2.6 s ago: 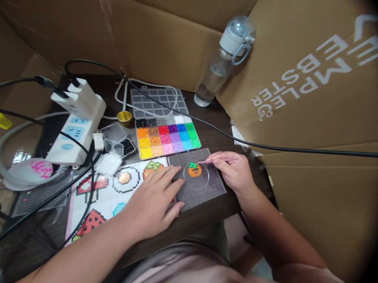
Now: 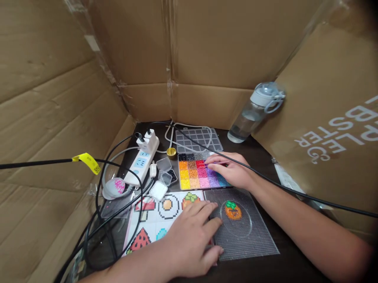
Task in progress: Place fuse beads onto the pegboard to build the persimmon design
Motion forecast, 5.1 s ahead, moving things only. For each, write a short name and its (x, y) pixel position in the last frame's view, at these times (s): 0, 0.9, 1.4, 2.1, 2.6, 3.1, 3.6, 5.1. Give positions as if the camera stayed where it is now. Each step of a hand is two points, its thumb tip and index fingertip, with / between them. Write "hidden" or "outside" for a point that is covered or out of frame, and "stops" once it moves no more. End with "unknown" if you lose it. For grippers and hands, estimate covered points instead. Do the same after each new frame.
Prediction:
pink tweezers: (213, 163) (199, 158) (198, 158) (198, 158) (199, 159) (197, 160) (196, 160) (260, 214)
right hand: (208, 163)/(205, 165) (192, 158)/(192, 161) (192, 158)/(192, 161) (192, 159)/(190, 161) (194, 158)/(193, 161) (191, 160)/(190, 162) (190, 160)/(189, 162) (253, 212)/(249, 212)

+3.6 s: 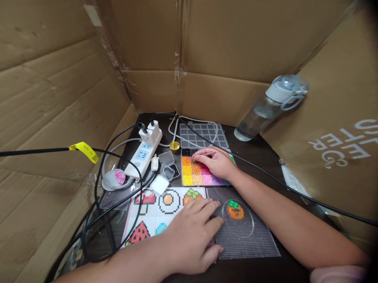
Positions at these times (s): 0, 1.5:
pink tweezers: (201, 156) (266, 217)
right hand: (195, 156)/(194, 158) (259, 214)/(254, 213)

